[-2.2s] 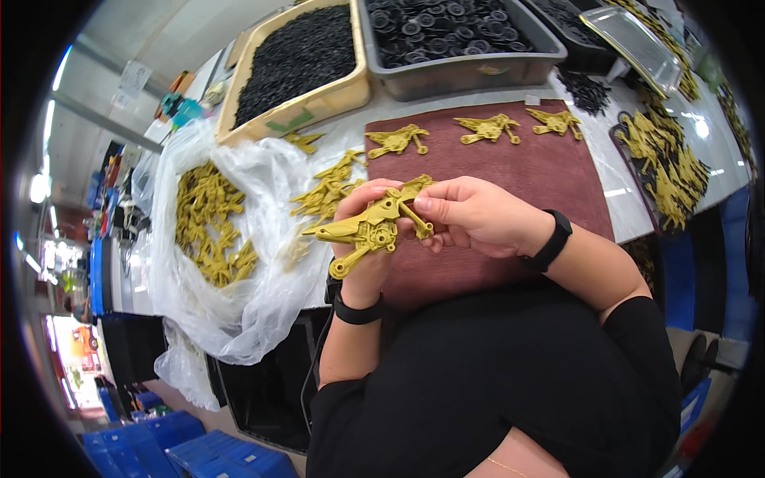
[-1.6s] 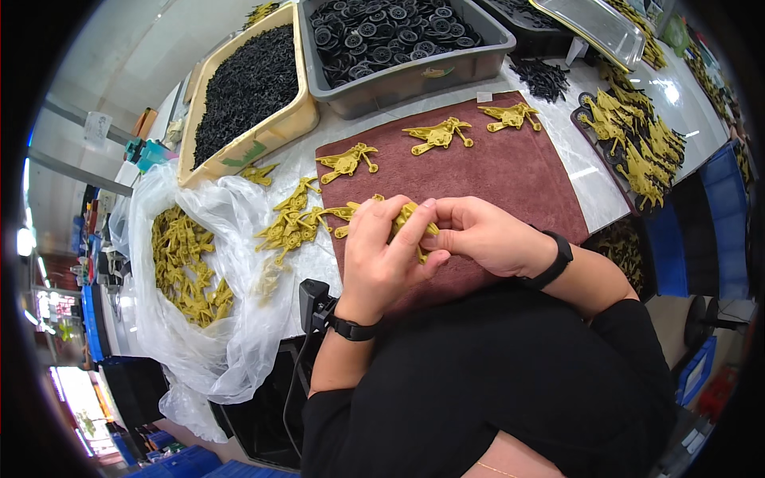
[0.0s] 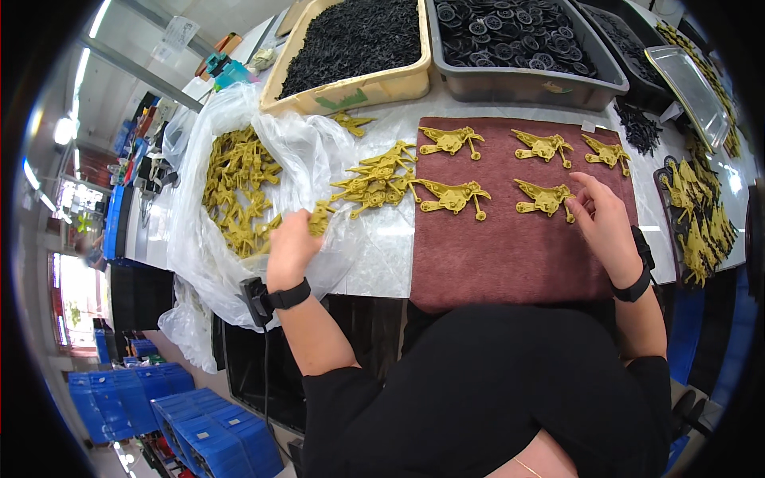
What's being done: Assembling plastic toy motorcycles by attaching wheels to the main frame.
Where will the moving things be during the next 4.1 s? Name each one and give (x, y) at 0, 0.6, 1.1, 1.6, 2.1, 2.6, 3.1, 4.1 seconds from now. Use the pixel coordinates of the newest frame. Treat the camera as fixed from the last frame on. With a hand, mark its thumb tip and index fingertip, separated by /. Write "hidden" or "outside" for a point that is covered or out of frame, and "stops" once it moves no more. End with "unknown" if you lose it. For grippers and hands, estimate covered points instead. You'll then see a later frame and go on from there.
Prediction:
yellow motorcycle frame half: (318, 219) (507, 229) (541, 255) (622, 204) (605, 204) (613, 206) stops
yellow motorcycle frame half: hidden hidden hidden hidden hidden hidden (223, 211) (436, 263)
yellow motorcycle frame matching half: (316, 221) (499, 233) (542, 251) (374, 173) (391, 176) hidden hidden hidden
yellow motorcycle frame matching half: hidden hidden hidden hidden hidden hidden (223, 211) (429, 262)
left hand: (318, 237)/(305, 220) (492, 261)/(498, 209) (561, 288)/(555, 222) (387, 178)/(358, 149) (407, 185)/(391, 152) (276, 245)/(261, 213) (253, 200)/(245, 191) (450, 292)/(428, 238)
right hand: (572, 205)/(575, 176) (537, 228)/(527, 244) (552, 272)/(544, 268) (637, 218)/(629, 219) (623, 217)/(628, 187) (626, 213)/(641, 165) (575, 206)/(574, 174) (436, 281)/(433, 288)

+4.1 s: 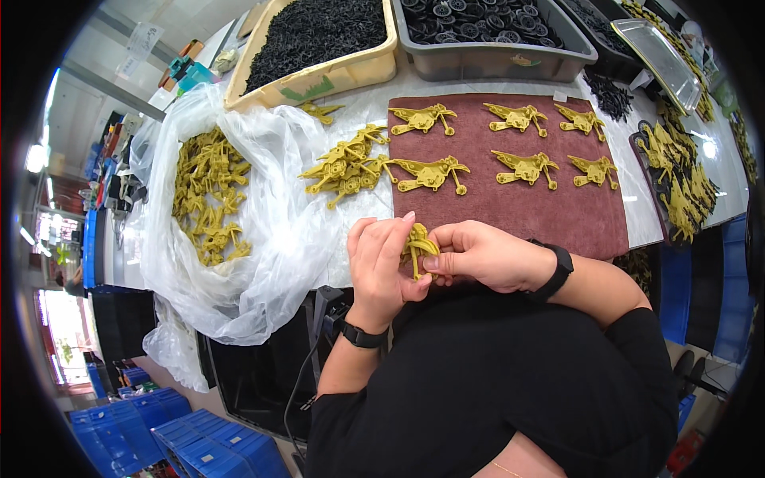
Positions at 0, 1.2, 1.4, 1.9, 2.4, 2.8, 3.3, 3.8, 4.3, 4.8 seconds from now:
yellow motorcycle frame half: (420, 243) (437, 231) (444, 234) (442, 231) (432, 236) stops
yellow motorcycle frame half: hidden hidden hidden hidden hidden (196, 245) (453, 210) (442, 199) (511, 239) (522, 249)
yellow motorcycle frame matching half: (412, 243) (346, 214) stops
yellow motorcycle frame matching half: hidden hidden hidden hidden hidden (196, 247) (432, 205) (425, 199) (481, 241) (486, 253)
left hand: (439, 270)/(409, 216) (432, 252)/(428, 212) (435, 247)/(436, 219) (433, 227)/(434, 216) (258, 256)/(240, 246) (213, 231)/(198, 234) (450, 222)/(434, 187) (435, 176)/(433, 177) (513, 268)/(514, 206) (514, 274)/(503, 215)
right hand: (423, 261)/(420, 269) (468, 234)/(465, 221) (469, 239)/(466, 220) (474, 227)/(470, 210) (477, 233)/(471, 214) (478, 227)/(470, 209) (482, 205)/(464, 220) (477, 253)/(478, 217) (504, 248)/(494, 249) (518, 264)/(513, 267)

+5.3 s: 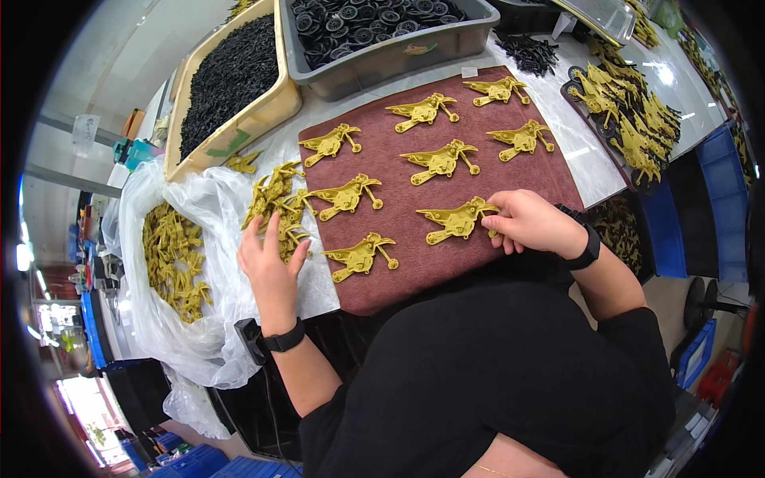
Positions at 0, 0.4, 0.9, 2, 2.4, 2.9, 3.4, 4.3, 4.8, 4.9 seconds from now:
yellow motorcycle frame half: hidden hidden (188, 284) (255, 250) (438, 233) (534, 186) (529, 198) (538, 201) stops
yellow motorcycle frame matching half: hidden hidden (185, 286) (249, 255) (428, 231) (264, 220) hidden hidden hidden hidden
left hand: (297, 243)/(272, 217) (211, 294)/(201, 296) (201, 287)/(194, 293) (282, 268)/(268, 217) (479, 270)/(429, 194) (279, 218)/(244, 207) (355, 203)/(338, 170) (521, 147)/(516, 105) (529, 142)/(503, 95) (526, 147)/(503, 97)
right hand: (485, 223)/(482, 223) (492, 221)/(477, 185) (487, 207)/(478, 169) (447, 229)/(433, 223) (454, 251)/(449, 263) (559, 183)/(557, 198) (552, 197)/(554, 180) (578, 74)/(575, 67) (518, 51)/(512, 52) (522, 53)/(517, 47)

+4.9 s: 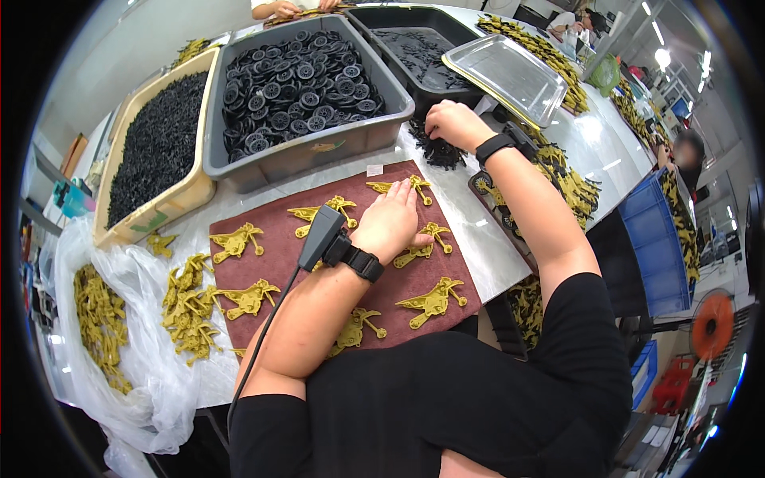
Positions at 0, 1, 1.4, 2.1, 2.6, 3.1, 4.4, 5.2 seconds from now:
black toy handlebar: (430, 135) (408, 175) stops
black toy handlebar: hidden hidden hidden hidden (446, 156) (393, 146) (328, 196) (330, 195)
right hand: (436, 138)/(432, 132) (416, 174)/(411, 170) (417, 174)/(417, 170) (421, 157)/(418, 153) (448, 163)/(450, 153) (390, 154)/(390, 149) (346, 190)/(337, 190) (436, 163)/(432, 156)

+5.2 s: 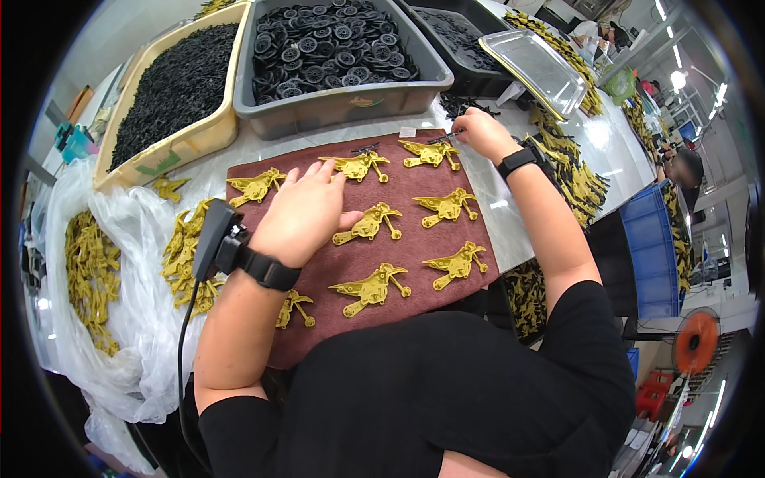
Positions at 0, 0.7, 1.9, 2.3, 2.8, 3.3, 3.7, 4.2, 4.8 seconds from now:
black toy handlebar: hidden (475, 137) (325, 186) (317, 189) (306, 188) (284, 148) (273, 168) stops
left hand: (351, 217)/(336, 174) (281, 237)/(265, 204) (279, 215)/(273, 188) (279, 216)/(273, 188) (278, 216)/(273, 191) (288, 221)/(270, 183) (291, 223)/(272, 184) (288, 213)/(271, 187) (283, 213)/(265, 181)
right hand: (461, 137)/(457, 130) (479, 148)/(481, 138) (335, 165)/(327, 162) (325, 191)/(322, 174) (306, 182)/(320, 177) (292, 154)/(290, 145) (285, 162)/(278, 159) (278, 167)/(276, 161) (466, 130)/(468, 127)

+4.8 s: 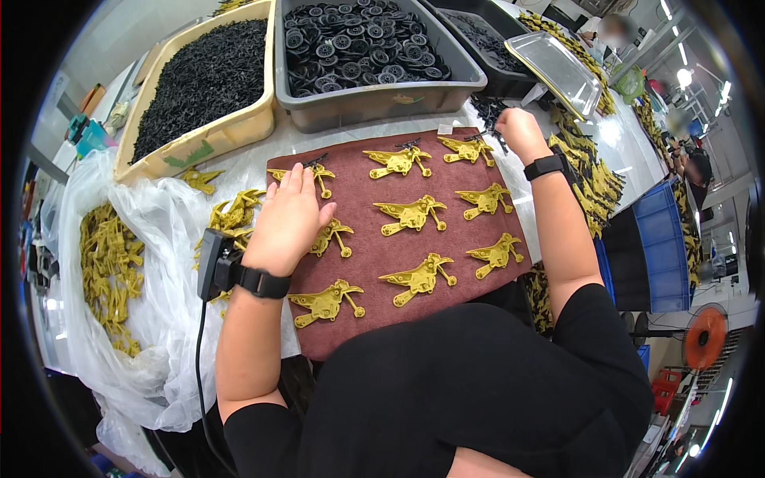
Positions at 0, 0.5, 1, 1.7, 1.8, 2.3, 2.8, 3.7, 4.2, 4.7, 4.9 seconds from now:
black toy handlebar: (498, 130) (477, 131) (325, 203) (321, 218) (321, 218) stops
black toy handlebar: hidden hidden hidden hidden hidden hidden hidden (498, 120) (414, 193) (410, 196) (409, 195)
left hand: (326, 206)/(305, 175) (346, 280)/(326, 245) (342, 272)/(324, 235) (344, 273)/(325, 236) (345, 271)/(325, 236) (341, 267)/(324, 234) (338, 266)/(323, 235) (441, 260)/(424, 216) (435, 261)/(419, 218) stops
right hand: (493, 129)/(495, 126) (481, 140)/(470, 129) (337, 201)/(330, 192) (342, 216)/(336, 212) (340, 214)/(335, 212) (341, 212)/(338, 208) (333, 208)/(332, 203) (500, 123)/(497, 118) (427, 190)/(417, 185) (417, 191)/(414, 189) (415, 189)/(411, 185)

